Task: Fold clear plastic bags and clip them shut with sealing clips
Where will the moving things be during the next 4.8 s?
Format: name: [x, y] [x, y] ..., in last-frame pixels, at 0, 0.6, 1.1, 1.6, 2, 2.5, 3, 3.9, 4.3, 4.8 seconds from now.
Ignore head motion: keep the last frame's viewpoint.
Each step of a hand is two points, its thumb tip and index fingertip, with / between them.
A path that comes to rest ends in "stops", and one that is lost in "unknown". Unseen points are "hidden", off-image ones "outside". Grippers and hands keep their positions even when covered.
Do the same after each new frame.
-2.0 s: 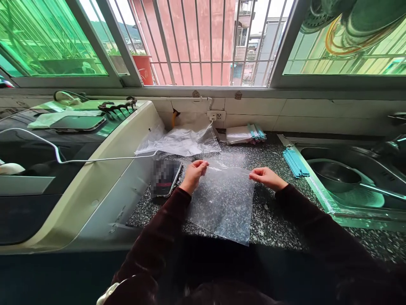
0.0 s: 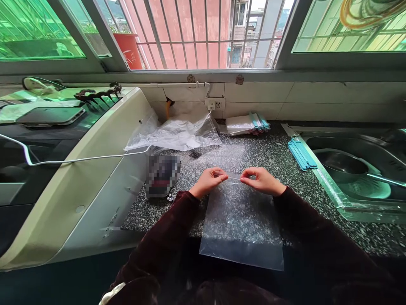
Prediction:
clear plastic zip bag: [242, 220] [238, 217] [234, 217] [234, 219] [236, 221] [236, 222] [235, 223] [236, 223] [238, 219] [245, 216]
left hand: [231, 177]/[224, 180] [221, 175]/[223, 174] [225, 177]/[224, 180] [226, 179]/[225, 183] [226, 180]/[225, 184] [225, 181]/[223, 184] [227, 182]/[225, 185] [229, 183]/[227, 187] [226, 181]/[223, 184] [221, 179]/[220, 182]
right hand: [240, 179]/[242, 182] [244, 180]/[246, 183] [247, 177]/[250, 181] [247, 175]/[251, 178] [248, 175]/[252, 179] [249, 176]/[253, 179] [246, 179]/[248, 182] [243, 180]/[245, 183] [244, 178]/[246, 182] [249, 175]/[251, 179]

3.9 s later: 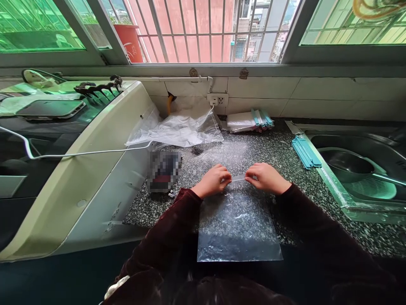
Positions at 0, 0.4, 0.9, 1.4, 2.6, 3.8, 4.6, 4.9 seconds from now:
clear plastic zip bag: [237, 220] [240, 217] [246, 214] [247, 214] [245, 215] [250, 210] [245, 131] [241, 138]
left hand: [231, 180]/[229, 184] [228, 179]/[225, 181] [223, 176]/[222, 179] [224, 176]/[223, 179] [225, 172]/[223, 175] [230, 172]/[223, 175] [210, 159]/[216, 158] [210, 154]/[208, 158]
right hand: [245, 178]/[247, 180] [247, 176]/[249, 179] [251, 173]/[254, 176] [246, 175]/[249, 179] [245, 177]/[247, 181] [244, 172]/[248, 177] [268, 113]/[275, 119] [266, 123]/[271, 131]

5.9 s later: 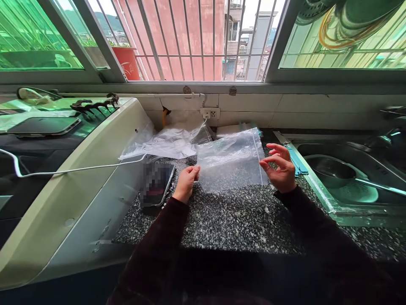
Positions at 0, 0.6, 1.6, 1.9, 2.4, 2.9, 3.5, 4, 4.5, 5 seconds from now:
clear plastic zip bag: [230, 159] [230, 177] [241, 173] [241, 174] [240, 173] [241, 175] [242, 176] [232, 179] [232, 172] [225, 172]
left hand: [201, 165]/[196, 175] [198, 166]/[196, 173] [212, 174]/[209, 173] [207, 170]/[210, 166] [205, 169]/[208, 170] [211, 175]/[212, 172] [238, 172]/[237, 171] [231, 176]/[231, 175] [232, 177]/[229, 177] [228, 175]/[225, 180]
right hand: [260, 162]/[261, 164] [261, 165]/[262, 169] [274, 157]/[274, 160] [275, 157]/[274, 160] [274, 157]/[274, 161] [273, 159]/[273, 163] [260, 172]/[259, 175] [247, 179]/[252, 172] [251, 171]/[249, 172] [247, 173]/[250, 170]

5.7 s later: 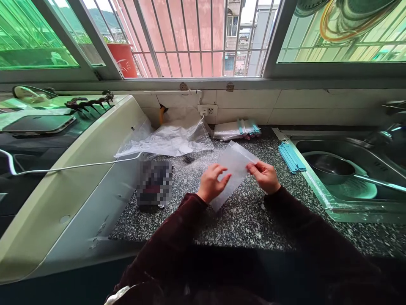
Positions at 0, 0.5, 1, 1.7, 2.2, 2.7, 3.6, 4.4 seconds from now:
clear plastic zip bag: [231, 172] [228, 202] [225, 186] [220, 186] [219, 190] [215, 195] [214, 197] [215, 199]
blue sealing clip: hidden hidden hidden hidden hidden hidden [275, 156] [254, 154]
left hand: [231, 174]/[227, 171] [224, 168]/[222, 174] [213, 159]/[211, 165] [213, 159]/[213, 163] [214, 161]/[214, 166] [212, 163]/[211, 168] [213, 164]/[211, 171] [212, 168]/[212, 170]
right hand: [246, 165]/[247, 171] [242, 173]/[244, 178] [232, 180]/[237, 186] [250, 165]/[253, 171] [282, 156]/[287, 162] [281, 160]/[287, 160] [277, 166]/[285, 166] [262, 163]/[263, 162]

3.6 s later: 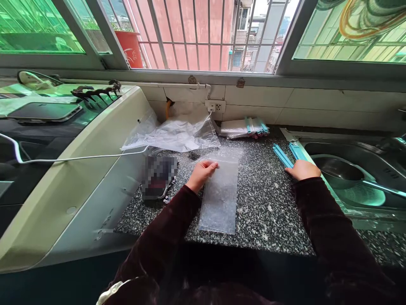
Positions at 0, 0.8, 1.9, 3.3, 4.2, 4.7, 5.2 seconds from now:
clear plastic zip bag: [219, 196] [221, 198] [220, 209] stops
blue sealing clip: [282, 158] [261, 154] [233, 171] [233, 176] [236, 174] stops
left hand: [220, 163]/[218, 169] [219, 166]/[219, 168] [223, 175]/[226, 176] [231, 174]/[227, 178] [224, 165]/[224, 178] stops
right hand: [284, 167]/[291, 168] [268, 163]/[269, 163] [248, 177]/[245, 176] [240, 179]/[240, 178] [243, 179]/[240, 176] stops

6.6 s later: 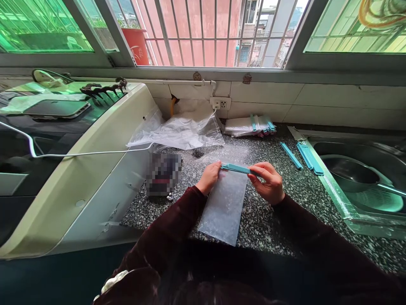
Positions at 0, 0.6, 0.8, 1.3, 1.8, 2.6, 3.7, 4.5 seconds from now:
clear plastic zip bag: [224, 203] [223, 199] [223, 199] [222, 197] [222, 195] [220, 193] [219, 193] [222, 196]
blue sealing clip: [239, 169] [246, 166] [249, 167] [255, 165] [258, 163] [260, 160] [257, 159] [264, 168]
left hand: [223, 159]/[225, 170] [218, 157]/[223, 168] [218, 156]/[222, 167] [215, 155]/[220, 164] [214, 154]/[219, 163] [211, 152]/[216, 160] [211, 150]/[214, 160] [216, 155]/[220, 165]
right hand: [249, 174]/[246, 169] [256, 169]/[253, 163] [258, 167]/[257, 162] [263, 165]/[263, 164] [267, 164]/[268, 159] [271, 160]/[273, 157] [272, 160]/[271, 157] [253, 171]/[255, 163]

